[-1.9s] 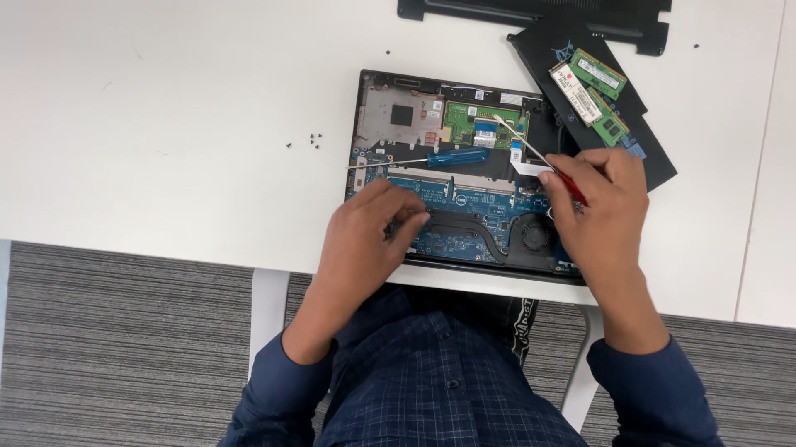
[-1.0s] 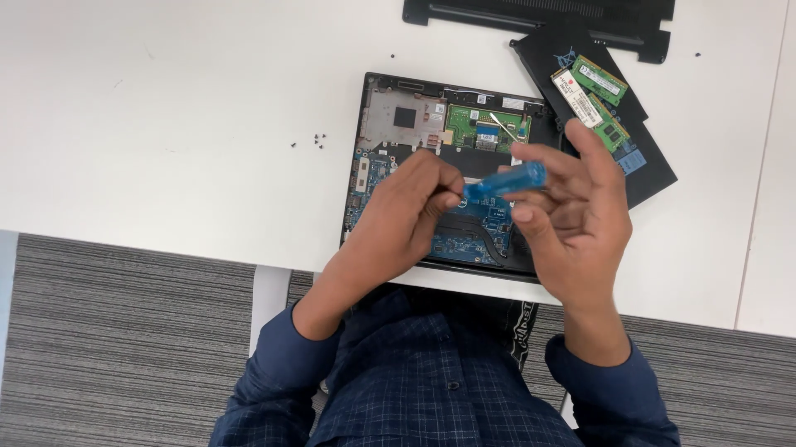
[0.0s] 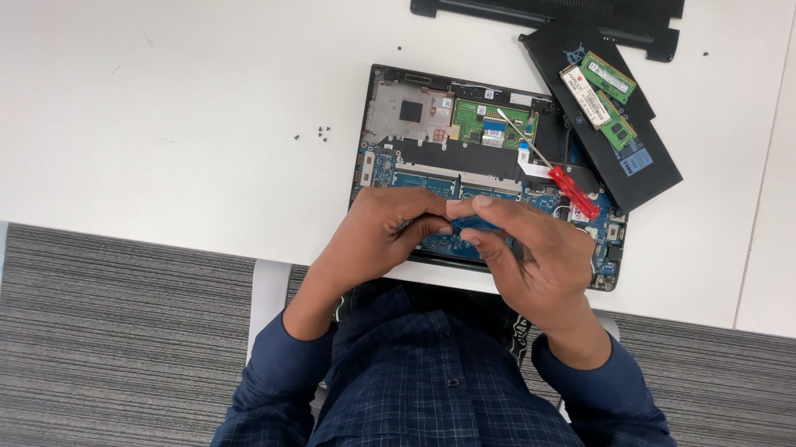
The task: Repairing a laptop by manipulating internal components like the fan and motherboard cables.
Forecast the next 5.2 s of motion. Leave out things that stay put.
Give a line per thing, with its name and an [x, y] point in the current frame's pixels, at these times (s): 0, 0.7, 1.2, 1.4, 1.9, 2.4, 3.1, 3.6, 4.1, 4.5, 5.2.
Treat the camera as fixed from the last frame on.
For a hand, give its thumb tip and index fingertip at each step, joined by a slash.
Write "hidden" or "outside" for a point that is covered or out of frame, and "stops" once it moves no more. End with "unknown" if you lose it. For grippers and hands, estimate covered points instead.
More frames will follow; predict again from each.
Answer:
blue-handled screwdriver: [463, 223] [458, 223] [454, 211] [456, 214] [458, 223] [459, 221] [462, 217] [459, 225] [456, 232] [516, 236] [637, 244]
left hand: [447, 226]/[452, 214] [445, 225]/[448, 215] [440, 222]/[452, 214] [444, 222]/[454, 214] [445, 223]/[453, 217] [447, 223]/[452, 217] [451, 224]/[451, 214] [442, 231]/[451, 222] [439, 229]/[444, 222] [444, 229]/[444, 221] [465, 241]/[467, 218]
right hand: [465, 233]/[481, 198] [456, 235]/[468, 205] [457, 223]/[469, 190] [451, 238]/[468, 197] [459, 236]/[469, 218] [482, 217]/[469, 206] [489, 219]/[475, 200] [477, 233]/[461, 228] [461, 235]/[467, 215] [476, 237]/[468, 217] [589, 214]/[605, 195]

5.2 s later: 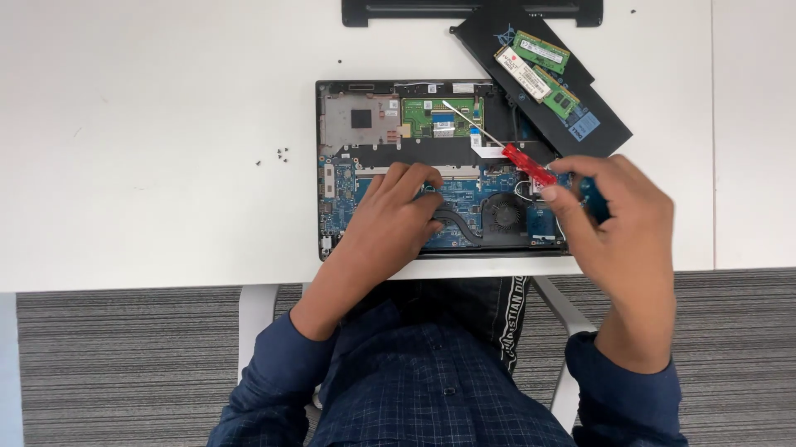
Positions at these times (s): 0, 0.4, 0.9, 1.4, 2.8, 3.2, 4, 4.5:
blue-handled screwdriver: [597, 209] [548, 216] [555, 213] [544, 215] [558, 226] stops
left hand: [436, 232]/[433, 210] [441, 228]/[440, 202] [447, 222]/[442, 204] [461, 232]/[463, 205] [496, 247]/[491, 185] [500, 233]/[491, 210] [467, 211]/[468, 205] [474, 213]/[475, 195]
right hand: [545, 187]/[558, 165] [519, 225]/[528, 188] [531, 210]/[541, 213] [521, 211]/[526, 220] [531, 225]/[517, 221] [530, 222]/[516, 217] [531, 217]/[519, 216] [531, 226]/[516, 224]

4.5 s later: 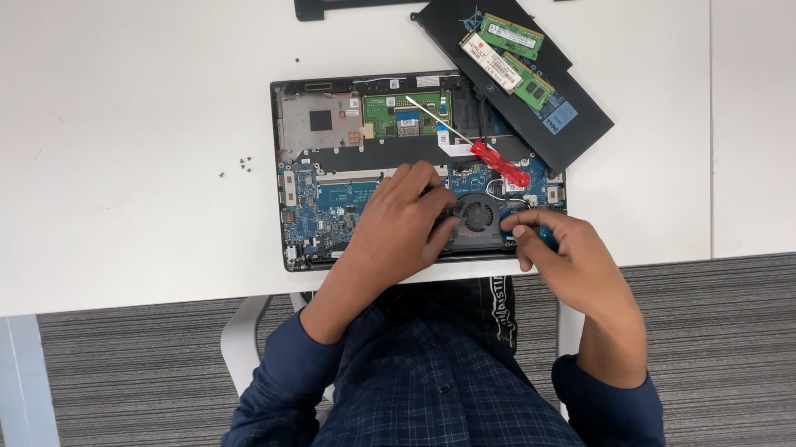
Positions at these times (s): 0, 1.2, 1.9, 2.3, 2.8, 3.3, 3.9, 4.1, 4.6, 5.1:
blue-handled screwdriver: [547, 237] [551, 238] [554, 242] [555, 241] [551, 245] [486, 248] [439, 238] [439, 236] hidden hidden
left hand: [452, 225]/[451, 207] [453, 236]/[452, 189] [378, 229]/[376, 203] [394, 227]/[386, 202] [397, 223]/[387, 197] [367, 237]/[356, 207] [362, 233]/[355, 210] [358, 235]/[354, 214] [330, 238]/[343, 207] [331, 241]/[340, 209]
right hand: [516, 232]/[503, 230] [517, 228]/[503, 231] [521, 227]/[507, 227] [522, 227]/[508, 229] [508, 233]/[509, 229] [447, 231]/[449, 214] [422, 232]/[427, 217] [424, 232]/[428, 217] [388, 235]/[387, 196] [382, 234]/[383, 209]

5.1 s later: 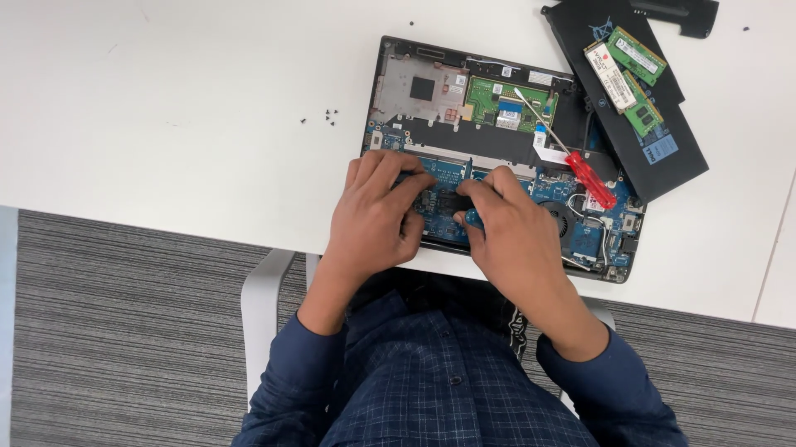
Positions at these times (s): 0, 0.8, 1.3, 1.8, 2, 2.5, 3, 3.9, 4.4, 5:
blue-handled screwdriver: hidden [626, 184] [583, 137] [541, 98] [516, 124] [507, 131] [503, 78] stops
red-handled screwdriver: [572, 158] [572, 158] [572, 158] [572, 158] [572, 158] [572, 158] [572, 158] [619, 154] [539, 205] [545, 156]
left hand: [407, 213]/[427, 183] [447, 226]/[440, 192] [451, 227]/[443, 193] [450, 229]/[448, 189] [443, 220]/[445, 183] [436, 216]/[432, 181] [451, 222]/[447, 185] [459, 203]/[461, 167] [468, 205]/[482, 188] [463, 182]/[469, 174]
right hand: [456, 219]/[465, 193] [708, 146]/[671, 160] [659, 88]/[636, 86] [598, 79]/[600, 86] [546, 117]/[569, 112] [527, 149]/[556, 132] [558, 163]/[581, 132] [617, 153]/[626, 134] [532, 207]/[532, 184] [594, 135]/[608, 97]

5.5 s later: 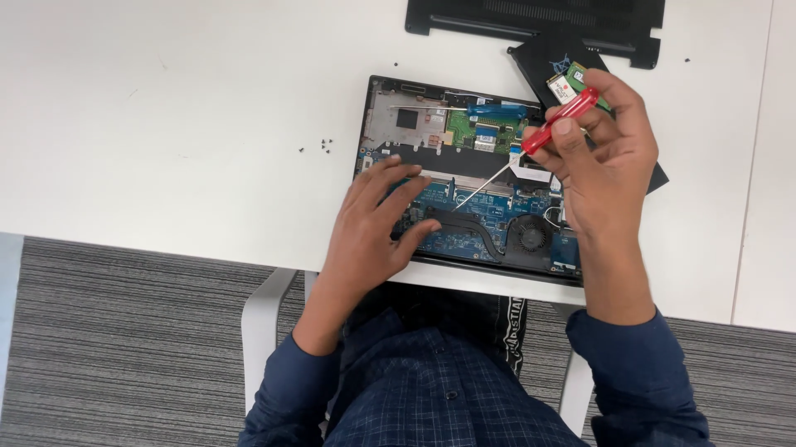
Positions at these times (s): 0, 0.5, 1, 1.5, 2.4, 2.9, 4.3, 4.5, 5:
red-handled screwdriver: [525, 149] [490, 140] [477, 131] [476, 135] [464, 132] [461, 129] [390, 138] [379, 143] [374, 152]
left hand: [435, 219]/[424, 177] [437, 271]/[416, 205] [437, 280]/[417, 200] [438, 280]/[418, 200] [443, 273]/[419, 204] [441, 272]/[416, 199] [444, 272]/[403, 184] [443, 271]/[394, 182] [445, 273]/[389, 183]
right hand: [562, 118]/[584, 75] [512, 106]/[531, 70] [493, 95]/[505, 66] [491, 98]/[501, 71] [471, 96]/[480, 63] [470, 94]/[484, 63] [374, 116]/[359, 69] [362, 121]/[343, 75] [355, 133]/[329, 89]

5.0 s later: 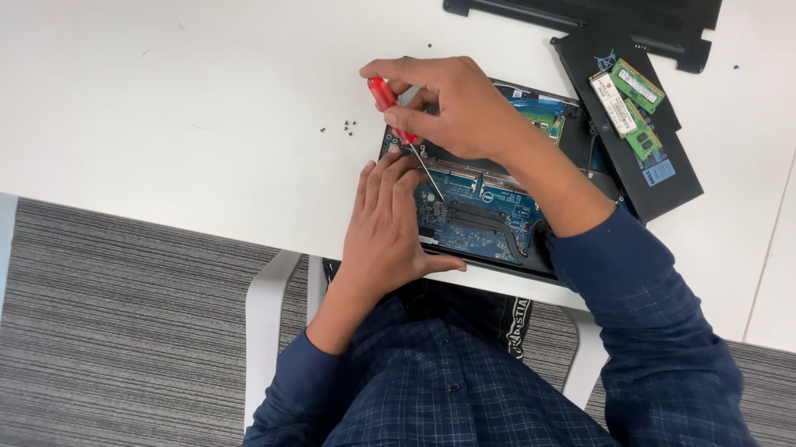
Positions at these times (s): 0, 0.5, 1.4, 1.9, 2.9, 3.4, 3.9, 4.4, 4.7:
red-handled screwdriver: [409, 140] [416, 145] [389, 152] [406, 156] [504, 131] [518, 130] [519, 134] [555, 148] [556, 144]
left hand: [466, 271]/[418, 173] [467, 268]/[419, 172] [469, 266]/[415, 173] [469, 264]/[421, 175] [470, 267]/[428, 182] [471, 269]/[430, 183] [470, 270]/[440, 185] [488, 287]/[475, 211] [490, 286]/[475, 203]
right hand: [388, 117]/[365, 68] [392, 121]/[374, 73] [361, 142]/[333, 98] [383, 148]/[352, 103] [507, 98]/[530, 53] [529, 95]/[549, 60] [536, 97]/[554, 56] [580, 116]/[611, 82] [580, 111]/[605, 76]

